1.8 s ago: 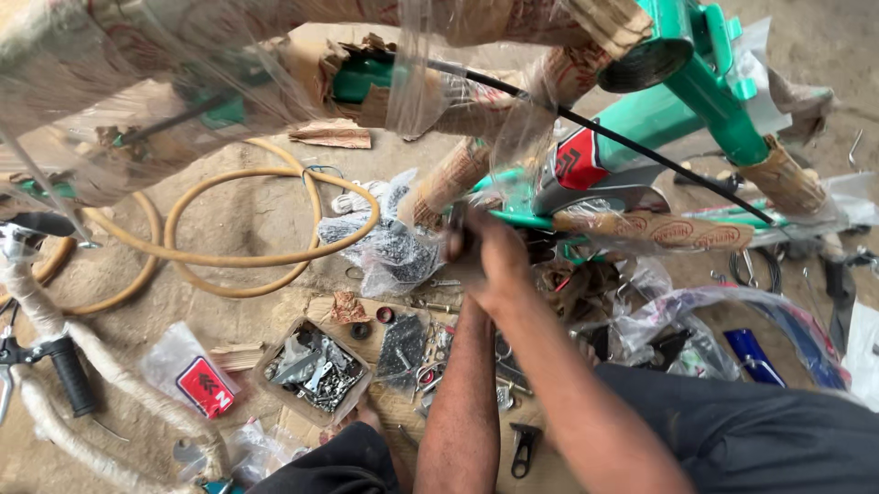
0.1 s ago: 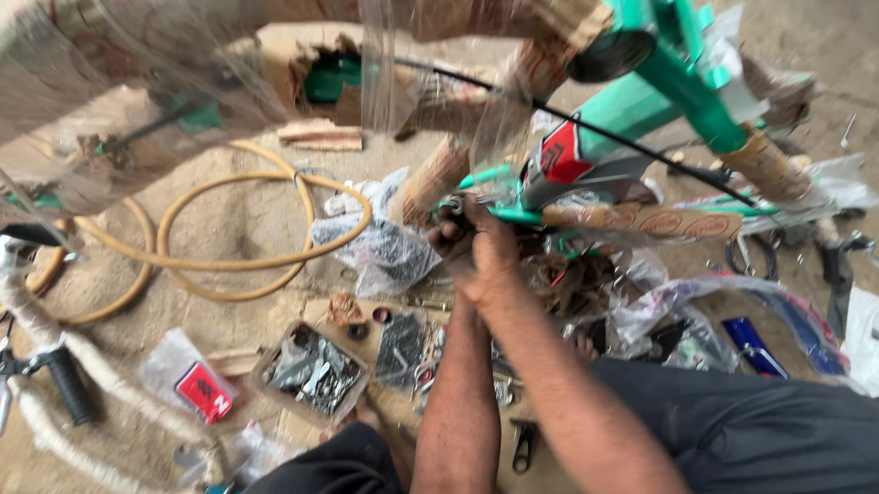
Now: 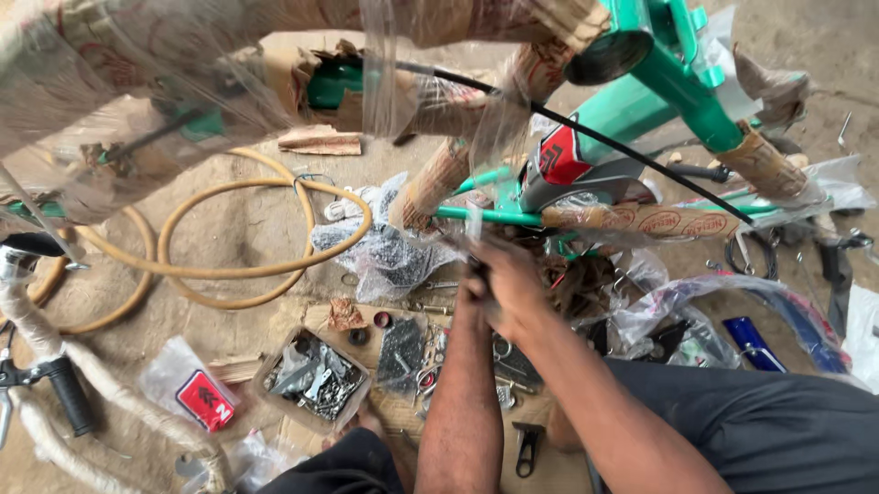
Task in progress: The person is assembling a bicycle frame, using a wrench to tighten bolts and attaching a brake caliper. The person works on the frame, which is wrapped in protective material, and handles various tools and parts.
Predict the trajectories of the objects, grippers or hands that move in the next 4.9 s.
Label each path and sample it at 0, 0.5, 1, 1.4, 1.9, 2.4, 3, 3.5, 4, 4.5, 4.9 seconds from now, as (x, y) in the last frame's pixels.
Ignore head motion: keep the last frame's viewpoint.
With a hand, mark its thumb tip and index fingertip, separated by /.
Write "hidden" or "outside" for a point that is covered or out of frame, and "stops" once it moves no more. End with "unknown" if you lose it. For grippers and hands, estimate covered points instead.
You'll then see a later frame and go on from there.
small silver wrench: (474, 240) (460, 236) (517, 237) (471, 230) (457, 216) (455, 216) (463, 233) (452, 223) (461, 215) (462, 220) (515, 236)
left hand: (508, 240)/(511, 217) (505, 225)/(504, 206) (512, 230)/(517, 215) (481, 205)/(495, 199) (489, 214)/(497, 222) (504, 229)/(510, 232) (492, 234)/(501, 231) (500, 237)/(508, 233) (458, 210)/(467, 211) (497, 237)/(491, 240) (508, 239)/(516, 233)
right hand: (483, 237)/(471, 240) (474, 224)/(470, 233) (519, 250)/(508, 252) (481, 227)/(468, 231) (472, 217)/(463, 223) (468, 211)/(459, 219) (473, 234)/(459, 235) (466, 218)/(459, 224) (478, 201)/(466, 205) (477, 215)/(468, 221) (517, 249)/(507, 256)

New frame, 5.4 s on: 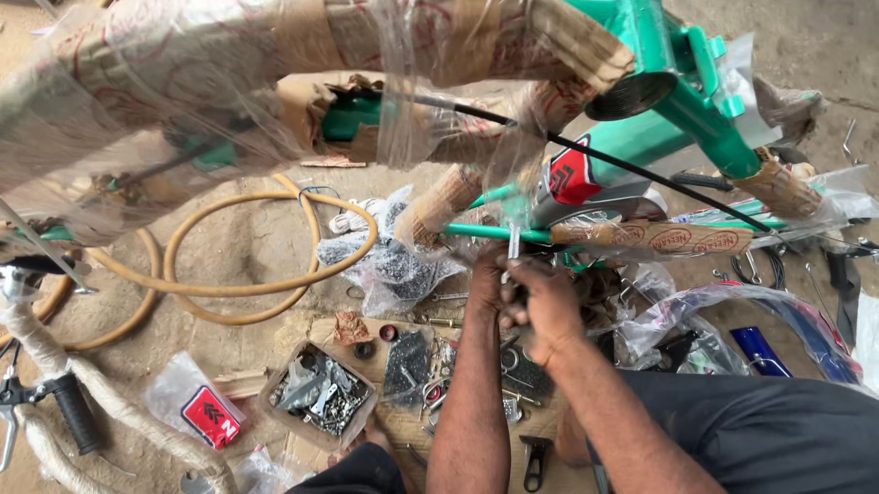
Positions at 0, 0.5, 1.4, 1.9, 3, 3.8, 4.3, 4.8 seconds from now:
small silver wrench: (512, 252) (496, 251) (465, 243) (521, 245) (508, 253) (468, 239) (508, 244) (515, 249)
left hand: (510, 252)/(516, 243) (487, 237)/(502, 238) (488, 240)/(485, 248) (481, 242)/(504, 228) (498, 254)/(500, 250) (482, 244)/(489, 244) (510, 253)/(513, 239) (507, 261)/(508, 236)
right hand: (512, 264)/(502, 266) (497, 261)/(490, 261) (475, 227)/(466, 235) (514, 249)/(499, 257) (508, 268)/(498, 274) (482, 232)/(469, 236) (497, 245)/(487, 254) (517, 264)/(505, 269)

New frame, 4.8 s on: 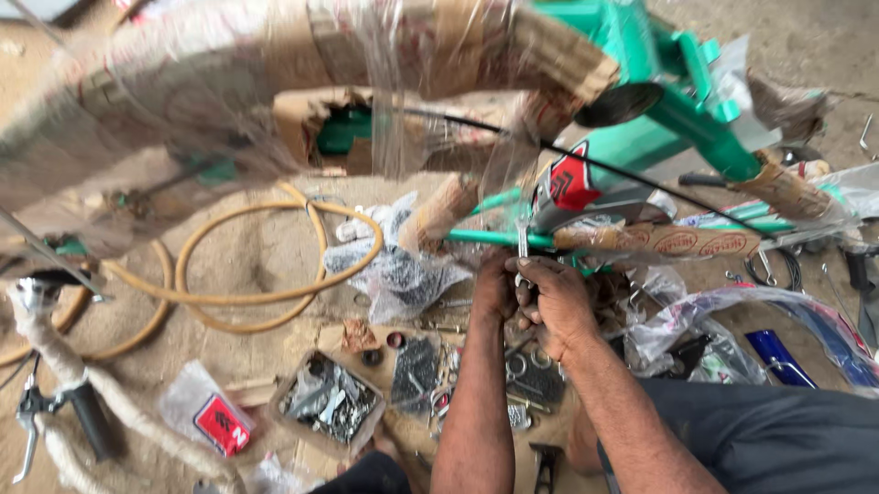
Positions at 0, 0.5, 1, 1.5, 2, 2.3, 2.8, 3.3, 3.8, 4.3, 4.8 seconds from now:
small silver wrench: (522, 254) (522, 253) (517, 254) (502, 252) (484, 257) (504, 247) (515, 247) (524, 249) (527, 253) (511, 257) (491, 259)
left hand: (515, 266)/(515, 240) (514, 243)/(516, 239) (519, 260)/(520, 242) (500, 243)/(511, 240) (471, 260)/(486, 247) (511, 236)/(516, 240) (507, 244)/(513, 240) (512, 243)/(510, 243) (515, 246)/(515, 249) (501, 244)/(514, 244) (494, 257)/(507, 251)
right hand: (525, 269)/(513, 274) (518, 269)/(509, 277) (516, 267)/(508, 274) (502, 254)/(490, 259) (486, 250)/(475, 256) (504, 246)/(493, 248) (507, 250)/(496, 259) (523, 263)/(512, 268) (526, 265)/(514, 269) (514, 264)/(502, 269) (495, 264)/(485, 269)

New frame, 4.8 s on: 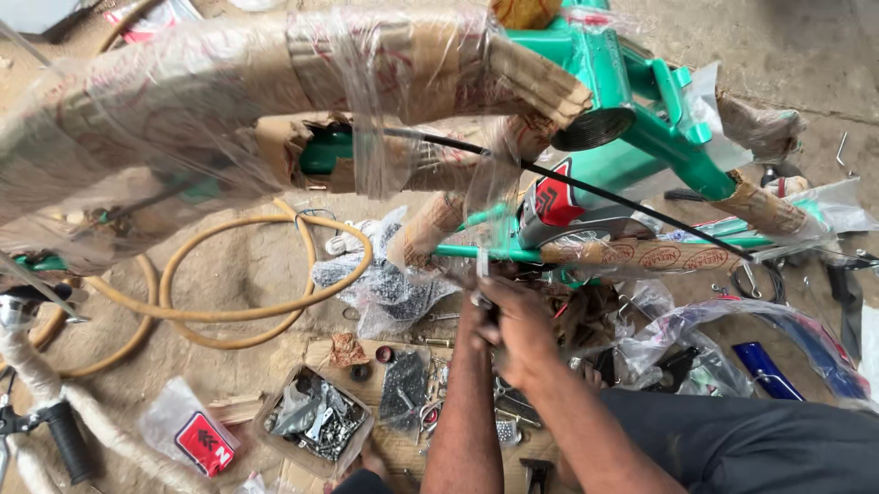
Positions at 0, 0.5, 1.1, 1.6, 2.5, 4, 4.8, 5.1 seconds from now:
small silver wrench: (482, 272) (455, 263) (455, 261) (460, 240) (499, 268) (504, 262) (450, 246) (500, 261)
left hand: (486, 270)/(498, 263) (480, 265)/(485, 262) (474, 270)/(478, 262) (463, 252)/(467, 247) (488, 258)/(502, 254) (496, 268)/(506, 263) (466, 291)/(477, 276) (485, 302)/(484, 283)
right hand: (485, 277)/(476, 282) (476, 258)/(459, 263) (472, 255)/(461, 258) (470, 239)/(453, 242) (494, 266)/(486, 275) (500, 283)/(495, 291) (458, 240)/(442, 243) (493, 280)/(486, 289)

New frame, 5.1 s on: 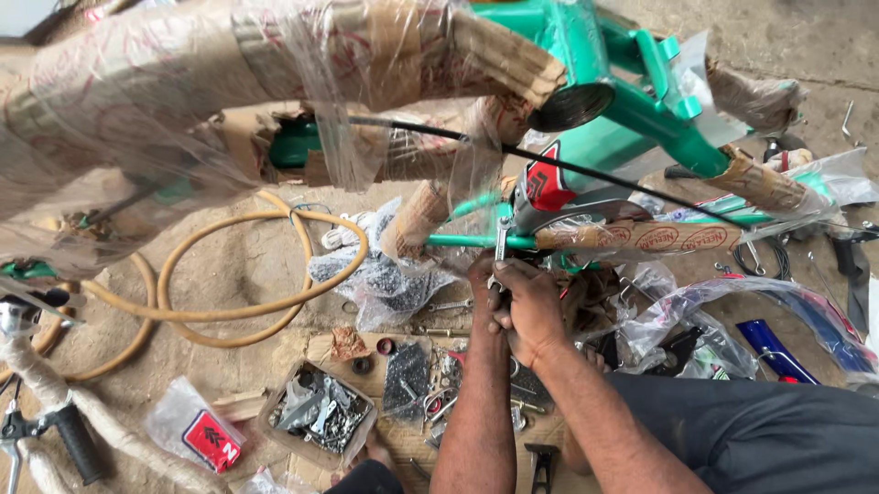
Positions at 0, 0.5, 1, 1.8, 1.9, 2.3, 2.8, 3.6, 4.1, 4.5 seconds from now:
small silver wrench: (500, 248) (494, 258) (494, 255) (478, 251) (460, 222) (506, 243) (505, 245) (450, 227) (496, 245) (505, 248)
left hand: (487, 289)/(485, 270) (482, 287)/(476, 274) (511, 276)/(503, 273) unknown
right hand: (493, 268)/(486, 277) (491, 272)/(482, 279) (491, 268)/(476, 272) (483, 233)/(471, 238) (470, 223)/(457, 225) (495, 249)/(486, 255) (502, 258)/(490, 261) (464, 224)/(457, 231) (492, 237)/(480, 240) (503, 262)/(493, 266)

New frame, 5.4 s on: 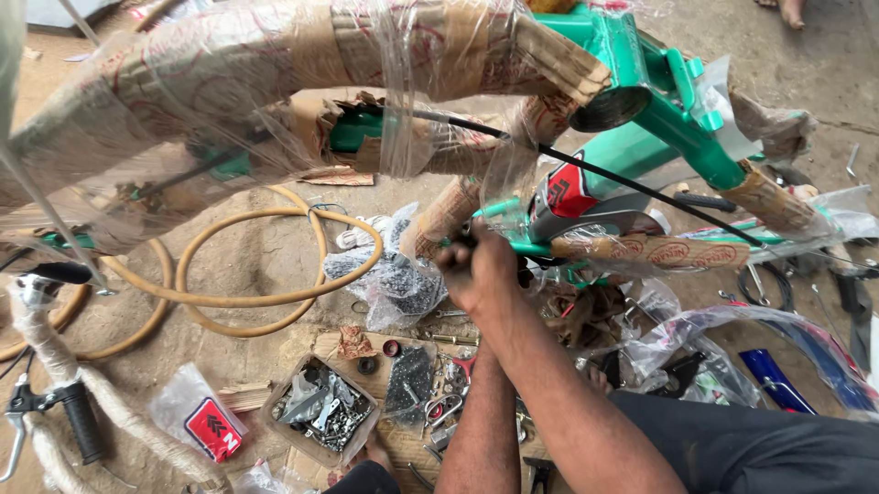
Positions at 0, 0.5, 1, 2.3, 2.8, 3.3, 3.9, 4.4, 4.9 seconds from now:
small silver wrench: (466, 231) (471, 244) (511, 252) (467, 243) (515, 253) (466, 243) (516, 252) (479, 245) (504, 255)
left hand: (522, 265)/(520, 262) (522, 263)/(521, 259) (522, 267)/(518, 254) (514, 268)/(514, 265) (511, 254)/(514, 254) (465, 256)/(476, 257) (513, 252)/(516, 246) (510, 263)/(512, 248) (518, 251)/(521, 244)
right hand: (477, 230)/(467, 235) (485, 233)/(473, 241) (502, 253)/(490, 258) (480, 238)/(467, 241) (512, 260)/(501, 265) (480, 240)/(466, 239) (519, 260)/(505, 267) (467, 242)/(449, 247) (510, 272)/(495, 272)

